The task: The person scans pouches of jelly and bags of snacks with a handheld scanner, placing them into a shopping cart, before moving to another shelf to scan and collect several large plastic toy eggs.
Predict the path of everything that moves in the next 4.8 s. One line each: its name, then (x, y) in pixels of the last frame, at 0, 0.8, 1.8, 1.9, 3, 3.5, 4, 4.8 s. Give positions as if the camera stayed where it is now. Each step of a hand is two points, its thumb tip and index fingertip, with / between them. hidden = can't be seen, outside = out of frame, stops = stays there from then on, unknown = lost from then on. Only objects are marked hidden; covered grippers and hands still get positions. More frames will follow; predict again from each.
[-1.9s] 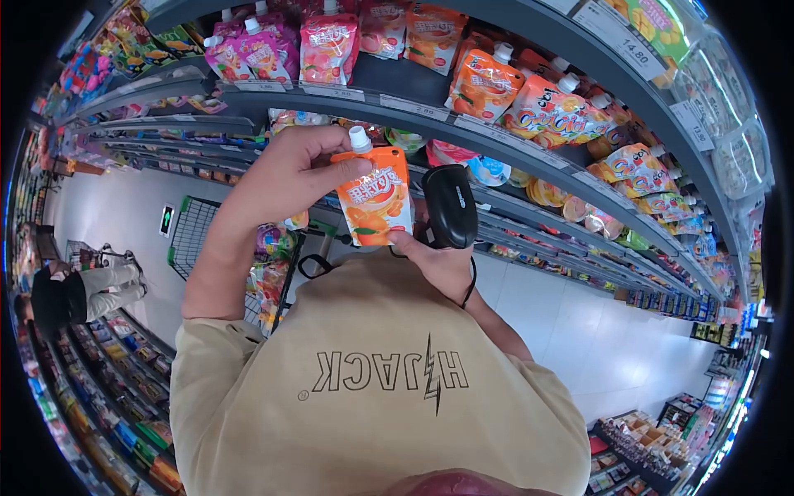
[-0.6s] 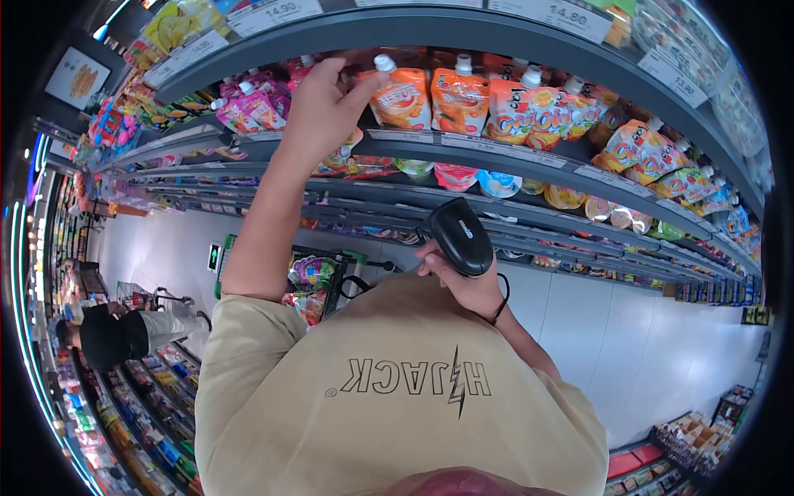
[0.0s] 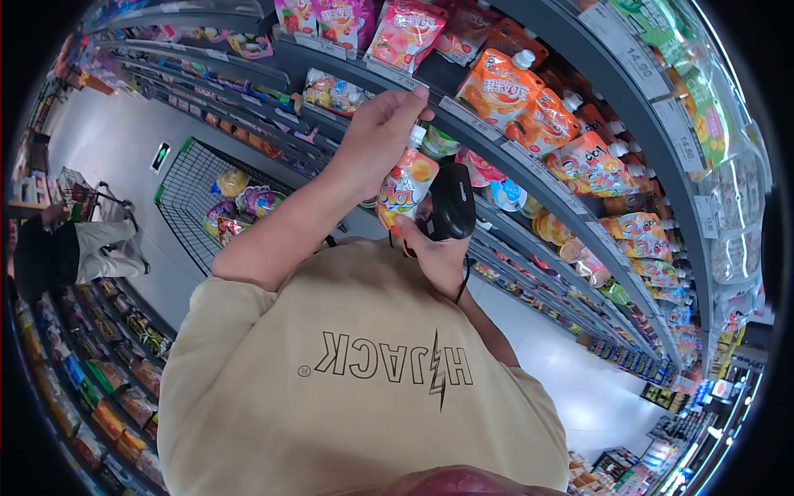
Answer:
orange jelly pouch: (499, 87) (499, 87) (499, 87) (499, 87) (499, 87) (499, 87) (499, 87) (484, 71)
Cici jelly pouch: (404, 186) (397, 174) (519, 232) (525, 234) (634, 220) (617, 203) (582, 163) (582, 163)
black handheld barcode scanner: (452, 202) (454, 208) (554, 280) (559, 283) (586, 296) (577, 298) (572, 292) (543, 274)
left hand: (425, 97)/(428, 113) (394, 196)/(398, 183) (533, 210)/(536, 200) (541, 213)/(543, 202) (655, 228)/(664, 218) (634, 213)/(647, 203) (580, 175)/(601, 151) (501, 105)/(479, 46)
right hand: (398, 223)/(415, 196) (403, 224)/(416, 207) (516, 277)/(527, 265) (521, 280)/(532, 267) (561, 291)/(566, 280) (555, 295)/(558, 287) (542, 290)/(548, 285) (508, 281)/(513, 275)

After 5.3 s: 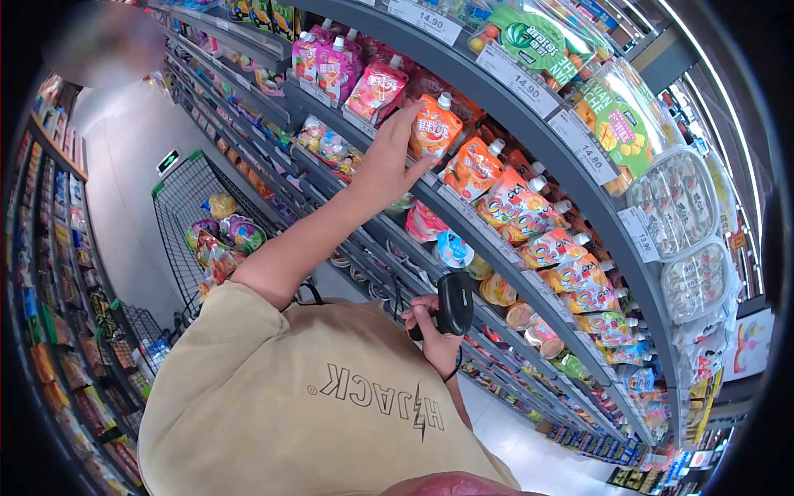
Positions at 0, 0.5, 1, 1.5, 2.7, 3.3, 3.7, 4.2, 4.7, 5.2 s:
black handheld barcode scanner: (454, 303) (447, 299) (411, 277) (325, 251) (259, 260) (310, 271) (306, 263) (257, 192) (306, 201) (359, 226)
wire shopping cart with green trim: (211, 226) (211, 226) (210, 235) (201, 238) (188, 217) (188, 207) stops
red snack bag with orange jellies: (218, 262) (218, 262) (218, 262) (218, 262) (218, 262) (202, 240) (196, 238) (227, 222) (269, 214) (339, 175)
left hand: (432, 159)/(419, 103) (363, 208)/(363, 176) (247, 302)/(229, 290) (232, 303)/(219, 301) (180, 274)/(180, 285) (206, 249)/(197, 249) (187, 234)/(188, 230) (175, 204)/(176, 206) (255, 211)/(257, 189) (336, 148)/(334, 140)
right hand: (417, 307)/(420, 301) (414, 306)/(417, 300) (386, 290)/(385, 285) (307, 270)/(306, 267) (257, 275)/(261, 252) (297, 282)/(301, 277) (293, 275)/(297, 268) (237, 216)/(248, 196) (273, 213)/(286, 200) (336, 234)/(341, 230)

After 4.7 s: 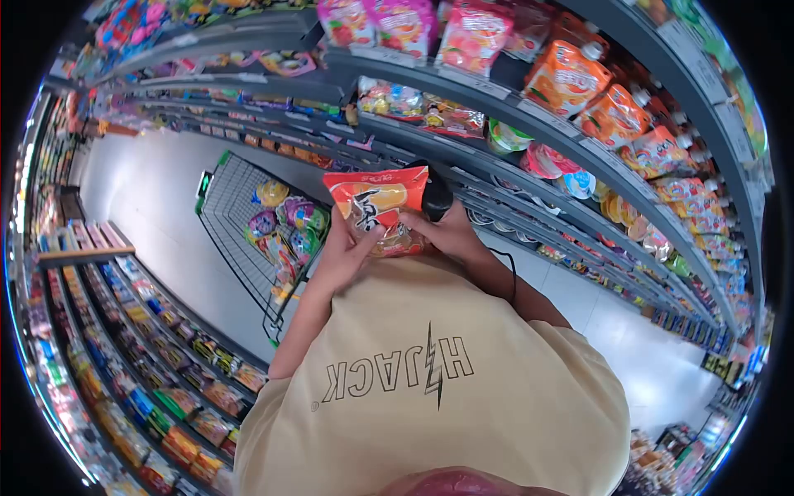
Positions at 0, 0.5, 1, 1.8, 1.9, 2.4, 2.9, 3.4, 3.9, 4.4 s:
black handheld barcode scanner: (433, 190) (498, 195) (491, 200) (413, 188) (404, 193) (396, 212) (419, 243) (408, 262) (398, 246) (375, 212)
red snack bag with orange jellies: (378, 211) (432, 135) (454, 132) (448, 116) stops
red and clear bag of assorted jellies: hidden hidden hidden (273, 249) (273, 249) (273, 249) (280, 252) (282, 253) (265, 248) (257, 235)
left hand: (376, 225)/(361, 196) (431, 110)/(418, 99) (451, 113)/(446, 103) (293, 252)/(279, 248) (283, 260)/(271, 256) (288, 258)/(281, 263) (303, 257)/(304, 260) (315, 260)/(310, 252) (273, 243)/(277, 247) (224, 253)/(220, 245)
right hand: (403, 220)/(405, 196) (480, 214)/(480, 205) (477, 221)/(479, 207) (411, 211)/(412, 200) (403, 214)/(404, 203) (392, 236)/(396, 225) (410, 265)/(419, 259) (392, 280)/(403, 273) (383, 267)/(399, 252) (368, 237)/(376, 232)

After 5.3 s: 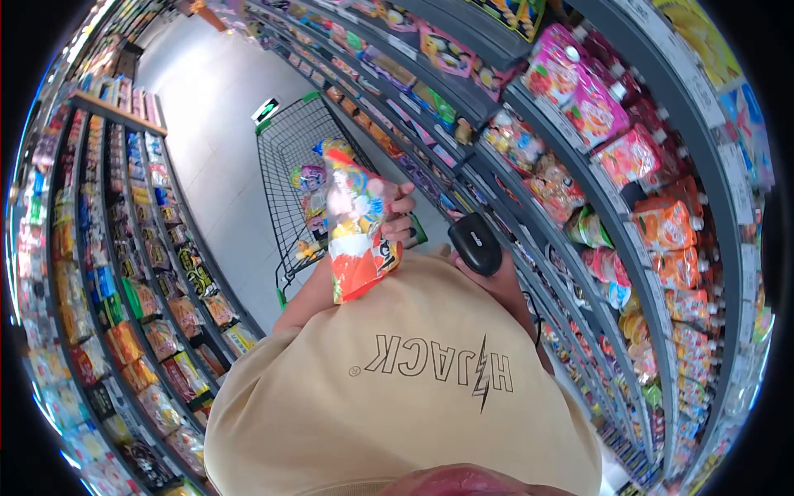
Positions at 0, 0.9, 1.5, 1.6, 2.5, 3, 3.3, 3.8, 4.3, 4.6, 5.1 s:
black handheld barcode scanner: (474, 243) (502, 245) (536, 223) (549, 227) (509, 267) (523, 274) (539, 278) (528, 260) (477, 242) (445, 235) (372, 236)
wire shopping cart with green trim: (308, 180) (308, 180) (308, 180) (308, 180) (308, 180) (308, 180) (308, 180) (308, 180) (319, 194) (317, 194) (298, 189)
red and clear bag of assorted jellies: (357, 223) (410, 191) (467, 242) (469, 232) (454, 183) (515, 150) (506, 150) (515, 141) stops
left hand: (355, 177)/(403, 191) (352, 159)/(389, 144) (450, 248)/(449, 184) (432, 225)/(446, 177) (458, 172)/(453, 162) (517, 121)/(515, 116) (509, 127)/(512, 122) (456, 196)/(454, 168) (310, 272)/(298, 261) (299, 276)/(290, 268) (284, 269)/(275, 262)
right hand: (457, 263)/(460, 245) (480, 265)/(480, 243) (488, 241)/(511, 222) (494, 240)/(520, 217) (502, 289)/(503, 267) (514, 300)/(516, 277) (527, 300)/(531, 279) (518, 277)/(521, 261) (470, 263)/(472, 251) (436, 254)/(441, 243) (368, 256)/(373, 239)

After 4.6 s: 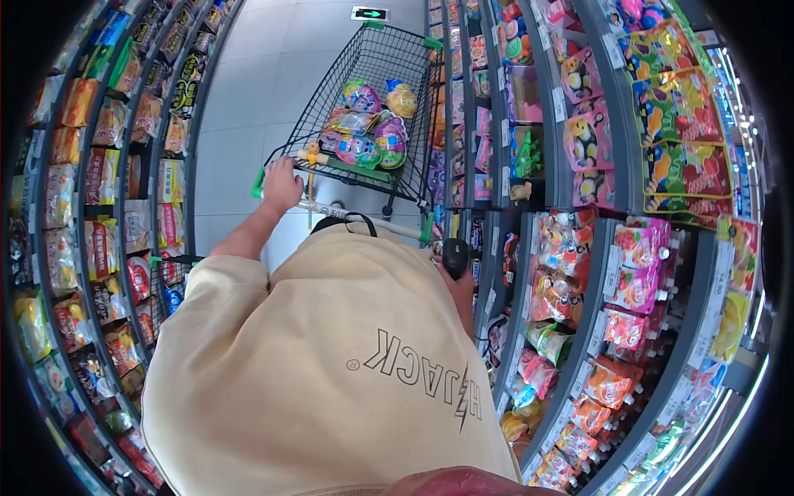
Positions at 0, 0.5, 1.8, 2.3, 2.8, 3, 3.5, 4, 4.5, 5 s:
black handheld barcode scanner: (455, 257) (405, 207) (407, 72) (402, 31) outside outside outside outside outside outside
wire shopping cart with green trim: (370, 122) (351, 94) (364, 9) outside outside outside outside outside stops
left hand: (298, 176)/(296, 162) (290, 159)/(287, 144) (295, 47)/(296, 39) (302, 15)/(301, 9) outside outside outside outside outside outside
right hand: (438, 266)/(445, 259) (388, 221)/(403, 210) (396, 82)/(409, 76) (399, 39)/(408, 35) (397, 7)/(403, 5) outside outside outside outside outside

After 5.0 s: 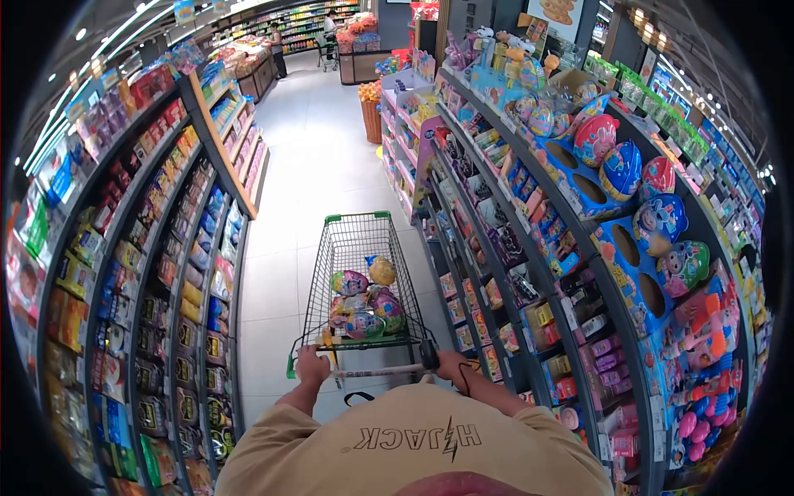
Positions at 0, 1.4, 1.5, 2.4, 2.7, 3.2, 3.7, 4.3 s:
black handheld barcode scanner: (429, 355) (427, 316) (434, 316) (482, 368) (481, 365) (496, 375) (515, 355) (541, 345)
wire shopping cart with green trim: (360, 288) (361, 268) (361, 266) stops
green and pink plastic toy egg: (362, 325) (362, 325) (362, 325) hidden hidden hidden (398, 228) (583, 118)
left hand: (323, 358)/(317, 348) (332, 290)/(327, 289) (346, 288)/(344, 283) (374, 296)/(372, 286) (367, 295)/(364, 280) (371, 297)/(369, 280) (404, 243)/(391, 216) (579, 120)/(574, 91)
right hand: (434, 371)/(433, 362) (428, 328)/(430, 319) (431, 329)/(435, 320) (469, 367)/(482, 367) (460, 367)/(475, 368) (480, 377)/(490, 380) (499, 359)/(508, 355) (530, 350)/(536, 346)

